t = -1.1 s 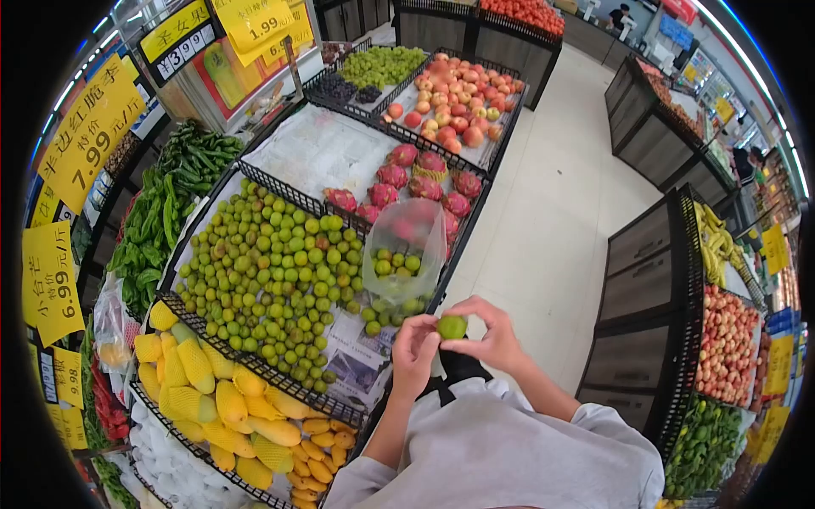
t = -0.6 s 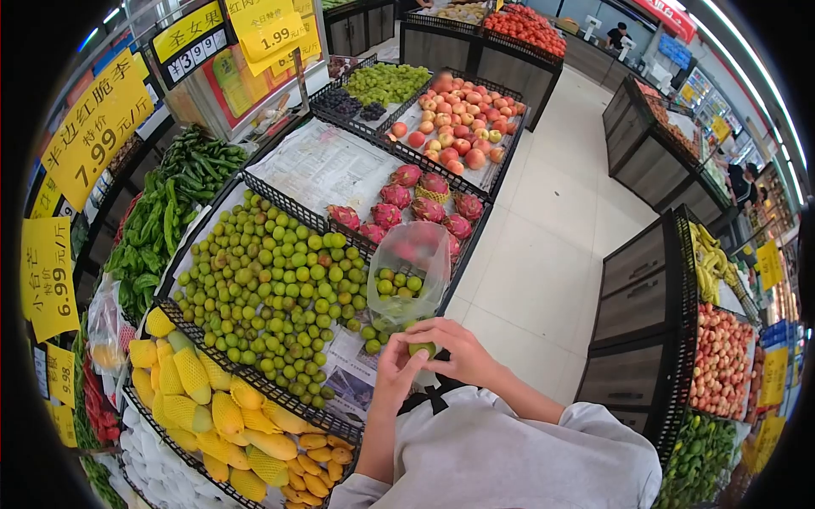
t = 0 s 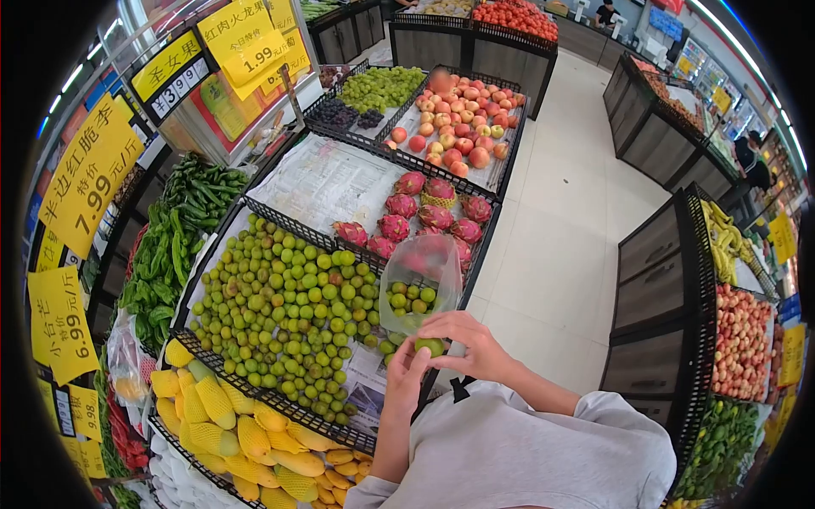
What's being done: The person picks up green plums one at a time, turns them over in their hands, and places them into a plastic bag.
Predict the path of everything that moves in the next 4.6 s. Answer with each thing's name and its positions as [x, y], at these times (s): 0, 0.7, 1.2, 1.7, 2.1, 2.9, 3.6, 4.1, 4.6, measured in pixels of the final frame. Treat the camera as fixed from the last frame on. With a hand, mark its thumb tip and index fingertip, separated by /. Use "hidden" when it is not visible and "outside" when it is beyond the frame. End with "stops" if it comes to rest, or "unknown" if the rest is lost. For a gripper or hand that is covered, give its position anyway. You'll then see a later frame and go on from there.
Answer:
green plum: [430, 346] [415, 277] [422, 282] hidden hidden hidden hidden hidden hidden
green plum: hidden hidden hidden hidden hidden [387, 349] [378, 376] [376, 380] [394, 384]
left hand: [422, 347]/[429, 332] [422, 268]/[422, 269] [431, 289]/[423, 277] [421, 288]/[405, 276] [397, 271]/[386, 267] [405, 371]/[394, 353] [370, 376]/[379, 368] [357, 387]/[359, 356] [383, 396]/[387, 371]
right hand: [428, 363]/[423, 335] [452, 240]/[467, 205] [455, 243]/[457, 243] [458, 240]/[457, 233] [457, 254]/[455, 243] [457, 338]/[460, 336] [392, 395]/[387, 375] [384, 400]/[373, 372] [401, 400]/[384, 381]

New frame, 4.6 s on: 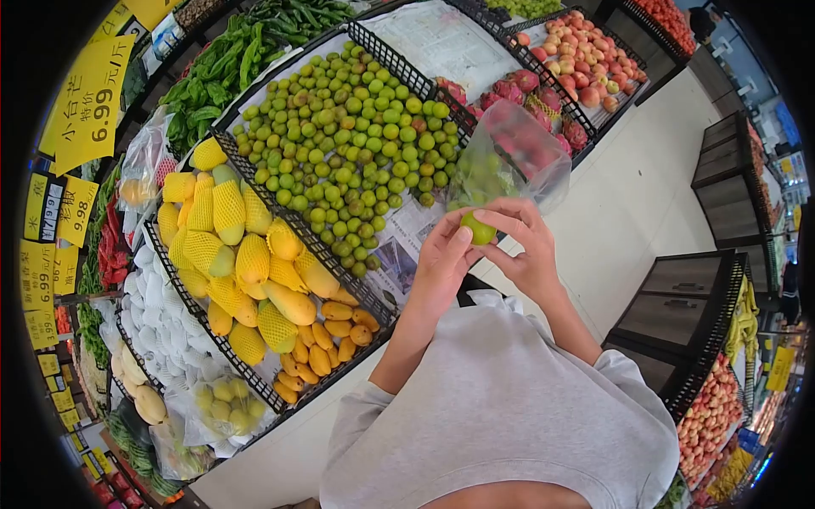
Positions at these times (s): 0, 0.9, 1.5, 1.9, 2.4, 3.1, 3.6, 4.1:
green plum: [479, 228] [512, 232] [554, 129] hidden hidden hidden hidden hidden
left hand: [464, 234]/[476, 210] [496, 232]/[500, 211] [566, 142]/[559, 117] [514, 193]/[513, 176] [506, 198]/[501, 176] [507, 155]/[498, 148] [443, 255]/[444, 239] [456, 263]/[461, 246]
right hand: [477, 249]/[481, 213] [507, 247]/[516, 211] [578, 143]/[588, 134] [557, 153]/[557, 150] [566, 143]/[565, 140] [562, 171]/[572, 150] [566, 249]/[584, 241] [560, 289]/[575, 285]

